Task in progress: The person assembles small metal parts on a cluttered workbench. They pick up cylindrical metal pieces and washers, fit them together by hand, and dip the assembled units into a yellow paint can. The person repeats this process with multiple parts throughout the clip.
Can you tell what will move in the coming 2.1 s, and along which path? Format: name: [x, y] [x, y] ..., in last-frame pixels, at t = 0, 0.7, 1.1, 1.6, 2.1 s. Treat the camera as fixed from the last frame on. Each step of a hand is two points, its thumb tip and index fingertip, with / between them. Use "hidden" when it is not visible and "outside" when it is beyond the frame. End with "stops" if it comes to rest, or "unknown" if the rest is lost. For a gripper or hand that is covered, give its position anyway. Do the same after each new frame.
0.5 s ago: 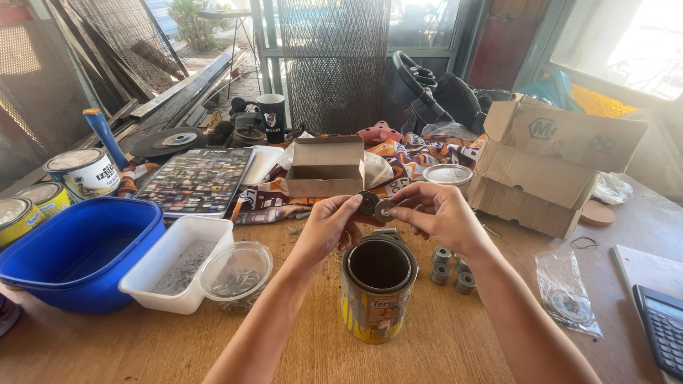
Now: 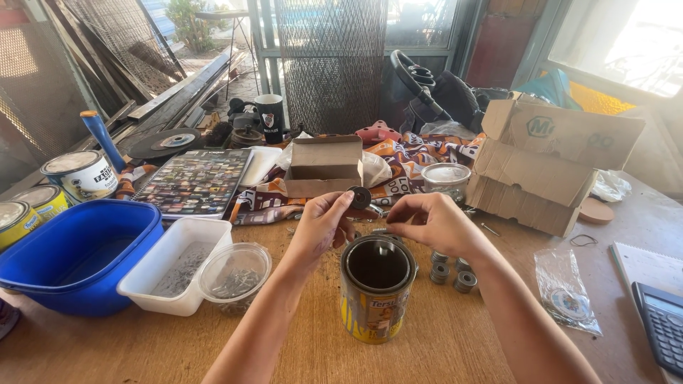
gray metal washer: hidden [376, 212] [389, 191] [383, 218] [384, 213]
left hand: [353, 195]/[366, 198] [370, 204]/[372, 204] [362, 195]/[370, 198] [358, 190]/[368, 194] [357, 190]/[369, 196]
right hand: [387, 230]/[387, 219] [379, 219]/[379, 212] [399, 195]/[397, 191] [390, 217]/[389, 212] [389, 215]/[389, 209]

